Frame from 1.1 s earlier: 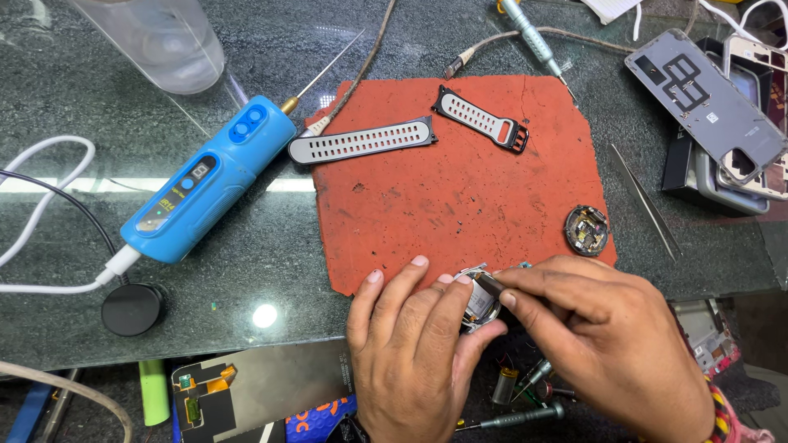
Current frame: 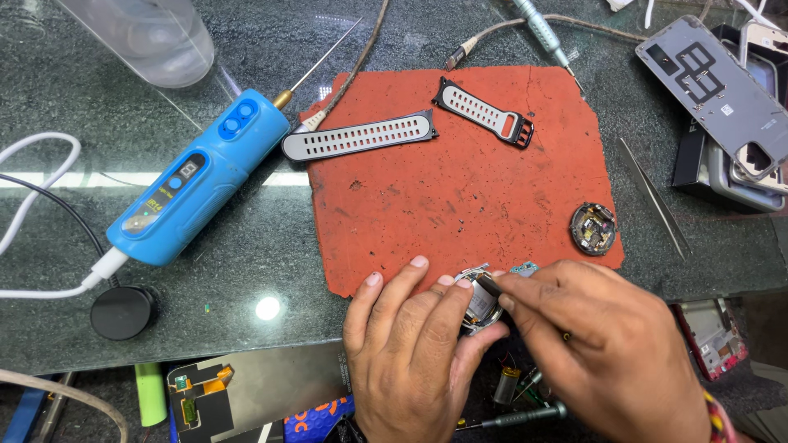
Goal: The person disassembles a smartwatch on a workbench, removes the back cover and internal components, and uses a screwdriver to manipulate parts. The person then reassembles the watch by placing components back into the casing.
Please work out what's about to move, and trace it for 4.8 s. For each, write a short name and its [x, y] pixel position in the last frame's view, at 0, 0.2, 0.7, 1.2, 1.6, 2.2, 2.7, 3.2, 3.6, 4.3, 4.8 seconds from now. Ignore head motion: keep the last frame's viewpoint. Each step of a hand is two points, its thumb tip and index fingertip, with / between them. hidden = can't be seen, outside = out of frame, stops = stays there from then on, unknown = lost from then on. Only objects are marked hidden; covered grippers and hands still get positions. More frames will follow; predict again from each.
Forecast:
thin flat metal pry tool: [490, 285] [492, 285] [491, 281] [492, 279] [489, 284] [496, 290] [496, 295] [493, 305] [488, 312] [514, 308] [533, 305]
left hand: [501, 334]/[464, 285] [503, 334]/[464, 285] [501, 333]/[465, 286] [502, 330]/[465, 285] [501, 329]/[464, 280] [498, 332]/[466, 286] [492, 328]/[468, 288] [486, 329]/[469, 298] [482, 324]/[467, 295] [473, 320]/[466, 286] [485, 316]/[462, 283]
right hand: [517, 311]/[505, 281] [512, 302]/[498, 278] [516, 293]/[496, 276] [521, 290]/[499, 273] [519, 311]/[506, 282] [520, 303]/[503, 280] [519, 315]/[505, 286] [515, 325]/[501, 294] [515, 326]/[501, 301] [484, 340]/[496, 306] [503, 306]/[504, 296]

